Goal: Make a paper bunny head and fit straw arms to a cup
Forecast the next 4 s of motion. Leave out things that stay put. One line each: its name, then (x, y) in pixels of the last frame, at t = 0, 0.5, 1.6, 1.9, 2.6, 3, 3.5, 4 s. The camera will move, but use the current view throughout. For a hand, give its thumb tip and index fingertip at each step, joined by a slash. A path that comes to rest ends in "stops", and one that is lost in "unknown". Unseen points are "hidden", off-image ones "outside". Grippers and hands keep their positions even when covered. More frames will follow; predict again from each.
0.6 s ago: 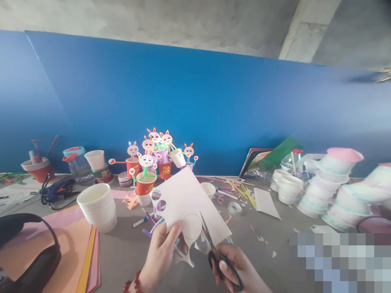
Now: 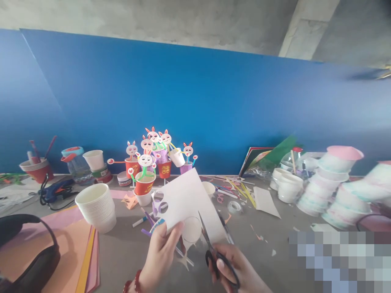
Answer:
right hand: (217, 259)/(213, 273) (220, 260)/(212, 273) (219, 258)/(216, 274) (218, 257)/(215, 273) (217, 259)/(218, 277) (216, 261)/(219, 276) (217, 263)/(220, 279) (216, 260)/(219, 273)

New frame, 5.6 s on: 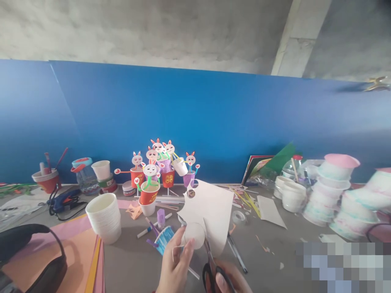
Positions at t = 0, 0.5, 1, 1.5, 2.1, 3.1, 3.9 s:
left hand: (191, 240)/(187, 229) (189, 237)/(183, 230) (191, 241)/(185, 233) (191, 243)/(189, 232) (192, 241)/(193, 231) (190, 242)/(188, 231) (192, 235)/(195, 227)

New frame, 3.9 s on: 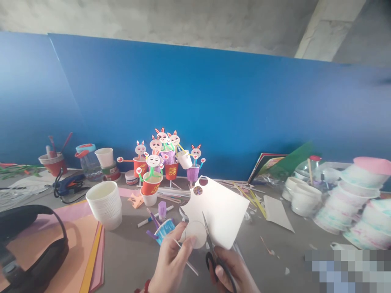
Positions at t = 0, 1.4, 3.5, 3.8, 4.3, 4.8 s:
white paper sheet with round cutouts: (216, 209) (220, 215) (219, 219) (225, 225) (218, 220) (218, 223)
left hand: (194, 232)/(197, 223) (190, 231)/(197, 226) (192, 228)/(194, 235) (201, 233)/(200, 245) (192, 230)/(195, 238) (197, 229)/(196, 234)
right hand: (216, 266)/(213, 279) (217, 268)/(204, 256) (218, 270)/(209, 285) (216, 268)/(208, 278) (217, 260)/(208, 285) (220, 259)/(211, 282)

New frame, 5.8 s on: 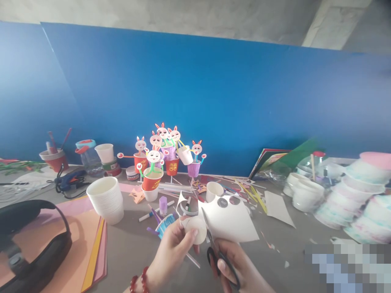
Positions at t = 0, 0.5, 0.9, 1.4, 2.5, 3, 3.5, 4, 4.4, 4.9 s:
left hand: (201, 226)/(199, 236) (202, 226)/(199, 239) (202, 226)/(198, 238) (202, 227)/(198, 237) (203, 225)/(201, 236) (201, 228)/(199, 237) (205, 230)/(200, 242) stops
right hand: (218, 260)/(211, 266) (220, 259)/(213, 271) (220, 259)/(214, 271) (218, 258)/(214, 267) (226, 248)/(219, 257) (218, 252)/(213, 271) (220, 263)/(210, 267) (217, 264)/(212, 267) (219, 263)/(213, 269) (218, 263)/(216, 269)

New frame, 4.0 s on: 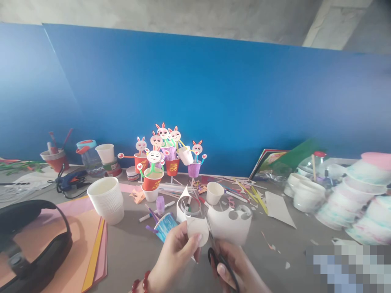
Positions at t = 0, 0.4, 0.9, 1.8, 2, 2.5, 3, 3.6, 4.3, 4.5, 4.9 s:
white paper sheet with round cutouts: (226, 225) (225, 225) (226, 227) (227, 229) (227, 229) (226, 231) (226, 231) (226, 231) (222, 233) stops
left hand: (206, 230)/(200, 246) (206, 230)/(200, 245) (205, 229)/(199, 244) (205, 228)/(200, 242) (205, 229)/(201, 240) (204, 227)/(203, 238) (202, 226)/(201, 238) (200, 225)/(199, 234) (199, 225)/(198, 233) stops
right hand: (218, 265)/(213, 268) (220, 263)/(214, 270) (219, 264)/(216, 269) (219, 262)/(220, 270) (220, 264)/(220, 271) (220, 263)/(220, 269) (220, 264)/(221, 269) (219, 264)/(220, 270) (220, 264)/(226, 270) stops

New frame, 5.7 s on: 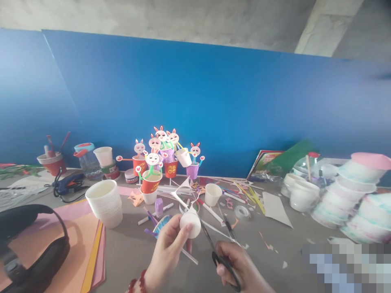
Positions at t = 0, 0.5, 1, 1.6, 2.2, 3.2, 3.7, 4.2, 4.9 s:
left hand: (193, 221)/(194, 228) (201, 230)/(198, 243) (201, 231)/(196, 245) (200, 230)/(195, 244) (199, 229)/(197, 242) (198, 230)/(192, 244) stops
right hand: (214, 264)/(225, 269) (220, 271)/(222, 269) (222, 274)/(222, 271) (223, 272)/(224, 273) (220, 270)/(224, 272) (218, 274)/(225, 273) (219, 277)/(222, 272) (220, 270)/(223, 273) (222, 274)/(224, 272)

